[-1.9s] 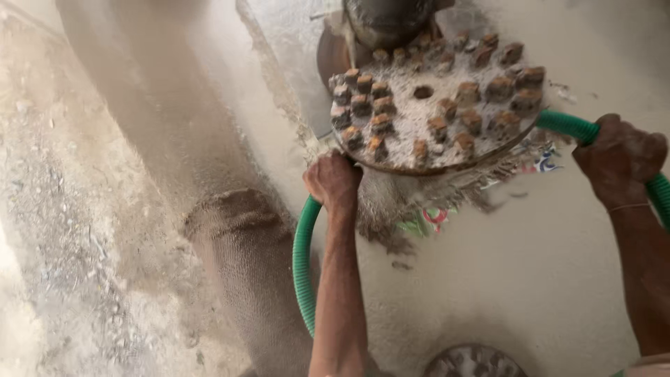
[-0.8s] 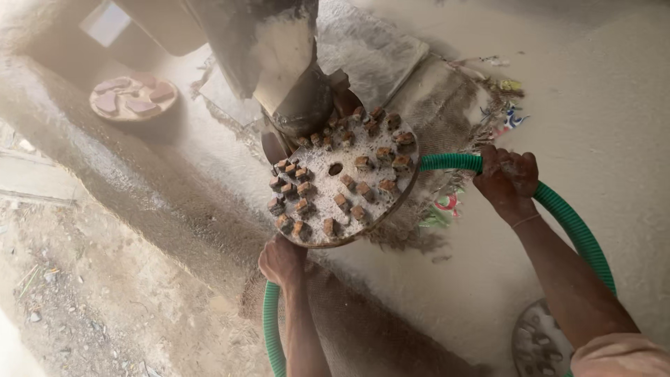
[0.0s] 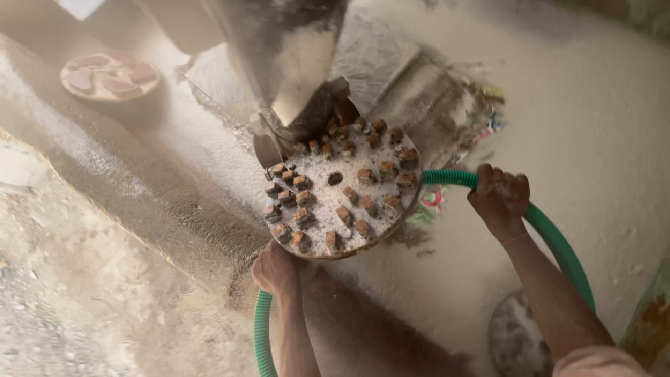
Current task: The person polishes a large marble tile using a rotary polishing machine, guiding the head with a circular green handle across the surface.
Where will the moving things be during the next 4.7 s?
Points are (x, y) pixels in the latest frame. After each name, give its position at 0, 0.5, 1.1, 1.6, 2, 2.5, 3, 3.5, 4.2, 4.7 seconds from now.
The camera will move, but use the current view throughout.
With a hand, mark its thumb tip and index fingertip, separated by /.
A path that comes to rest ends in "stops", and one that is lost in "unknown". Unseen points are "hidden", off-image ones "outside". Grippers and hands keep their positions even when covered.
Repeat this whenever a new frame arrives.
rotary polishing machine with studded disc and green ring handle: (343, 191) (352, 179) (335, 173) (312, 193) (308, 208) (304, 210) (284, 200) (277, 205) stops
left hand: (282, 253)/(280, 263) (292, 248)/(293, 260) (290, 252)/(290, 259) (261, 266)/(262, 275) (253, 272)/(254, 279) (245, 267)/(245, 279) (223, 263)/(224, 271) (208, 260)/(210, 270) (209, 266)/(207, 274) (202, 261)/(203, 270)
right hand: (520, 171)/(521, 191) (487, 162)/(493, 176) (467, 141)/(478, 147) (451, 173)/(458, 181) (443, 190)/(449, 199) (437, 202)/(447, 206) (427, 190)/(432, 199) (410, 202)/(419, 208) (417, 197)/(423, 212) (420, 188)/(426, 206)

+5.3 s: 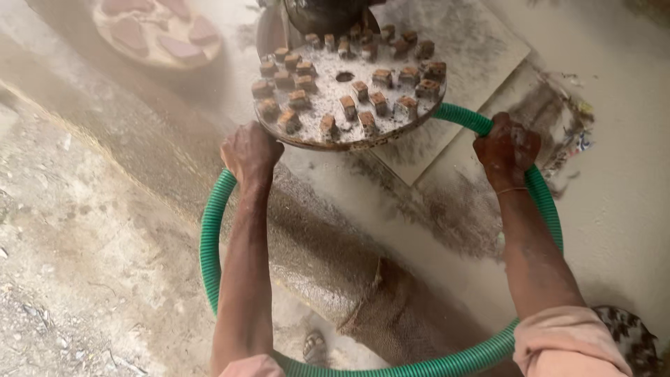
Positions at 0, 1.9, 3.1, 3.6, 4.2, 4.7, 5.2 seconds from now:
rotary polishing machine with studded disc and green ring handle: (350, 90) (403, 131) (482, 103) (496, 84) (498, 82) (492, 82) (498, 88)
left hand: (259, 134)/(258, 144) (318, 177)/(313, 192) (418, 173)/(416, 180) (440, 153)/(439, 158) (436, 149)/(435, 157) (444, 156)/(437, 159) (441, 153)/(440, 161)
right hand: (489, 128)/(497, 142) (583, 150)/(578, 156) (609, 105)/(626, 108) outside outside outside outside

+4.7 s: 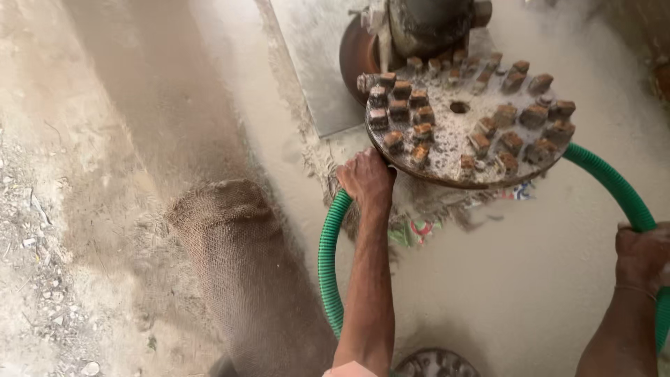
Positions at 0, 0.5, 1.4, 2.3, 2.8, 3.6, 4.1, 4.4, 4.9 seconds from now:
rotary polishing machine with studded disc and green ring handle: (468, 120) (469, 129) (462, 128) (445, 131) (451, 136) (460, 131) (496, 100) (511, 87) (549, 69)
left hand: (386, 175)/(379, 175) (385, 171)/(380, 178) (380, 172)/(373, 177) (363, 168)/(349, 177) (358, 160)/(353, 166) (390, 157)/(371, 167) (431, 149)/(419, 144) (449, 146)/(434, 143) (481, 152)/(459, 133)
right hand: (624, 225)/(634, 243) (635, 215)/(636, 234) (629, 223)/(654, 241) (613, 241)/(636, 262) (613, 264)/(630, 282) (632, 241)/(656, 248) (668, 294)/outside (658, 329)/outside outside

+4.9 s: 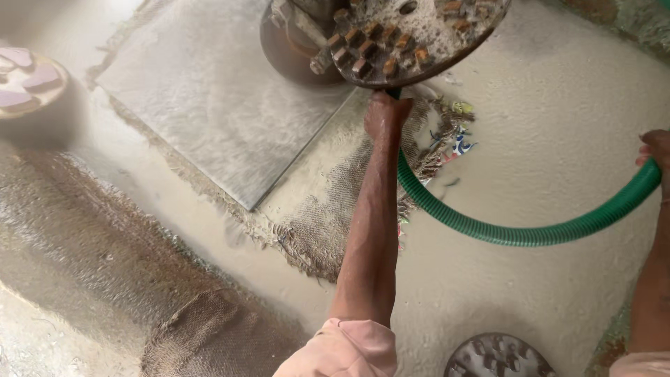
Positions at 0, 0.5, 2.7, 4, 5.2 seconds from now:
rotary polishing machine with studded disc and green ring handle: (417, 21) (410, 27) (407, 46) (366, 150) (356, 146)
left hand: (410, 103)/(384, 101) (401, 129)/(384, 118) (392, 146)/(380, 137) (299, 227)/(297, 215) (298, 214)/(295, 208)
right hand: (645, 128)/(645, 129) (637, 120)/(637, 123) (616, 153)/(609, 157) (496, 333)/(510, 334) (530, 278)/(529, 282)

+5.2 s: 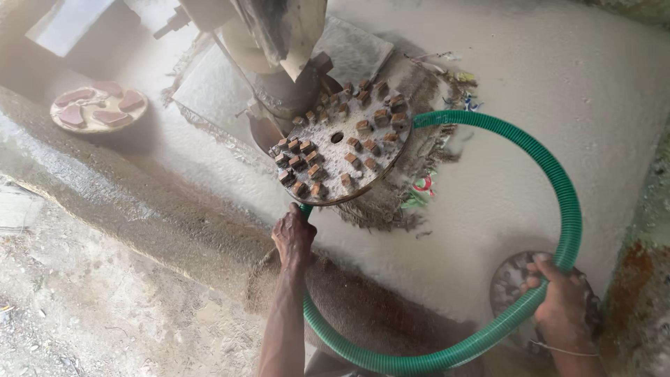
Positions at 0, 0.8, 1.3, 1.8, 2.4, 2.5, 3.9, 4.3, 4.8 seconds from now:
rotary polishing machine with studded disc and green ring handle: (344, 147) (334, 75) (338, 13) (299, 5) (261, 34) (255, 34) (254, 50) (215, 82) (234, 65)
left hand: (301, 221)/(298, 217) (311, 166)/(305, 158) (311, 123)/(305, 117) (279, 99)/(274, 93) (230, 119)/(225, 106) (221, 116)/(215, 104) (227, 128)/(222, 118) (182, 151)/(181, 146) (204, 142)/(201, 133)
right hand: (542, 257)/(543, 260) (561, 150)/(562, 151) (571, 109)/(565, 116) (562, 106)/(561, 113) (478, 165)/(481, 165) (473, 172)/(476, 172) (457, 190)/(464, 188) (393, 224)/(403, 219) (428, 198)/(437, 192)

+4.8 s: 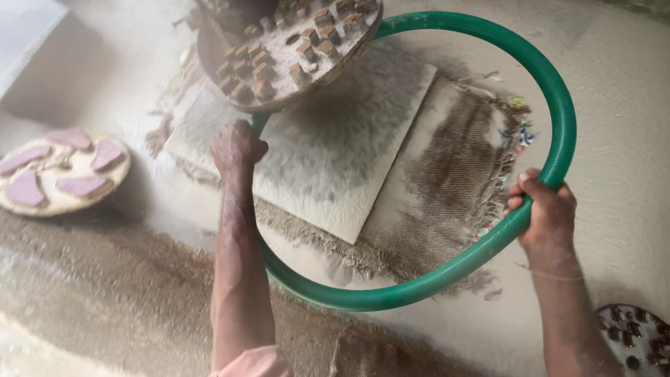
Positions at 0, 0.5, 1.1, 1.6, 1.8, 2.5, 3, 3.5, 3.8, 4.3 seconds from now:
rotary polishing machine with studded disc and green ring handle: (300, 48) (368, 20) (390, 4) (391, 2) (390, 4) outside (295, 44) (264, 104) (268, 127) (270, 154)
left hand: (254, 145)/(250, 137) (335, 124)/(324, 116) (376, 108)/(367, 107) (368, 108)/(363, 104) (366, 105)/(355, 99) (301, 88)/(294, 84) (236, 140)/(228, 126) (204, 181)/(208, 184) (207, 207)/(210, 206) (201, 220)/(203, 228)
right hand: (524, 178)/(532, 173) (620, 104)/(621, 105) (651, 80)/(656, 86) (635, 106)/(640, 109) (649, 99)/(642, 113) (580, 125)/(581, 128) (484, 217)/(491, 217) (468, 280)/(441, 286) (491, 257)/(485, 259) (468, 313)/(469, 318)

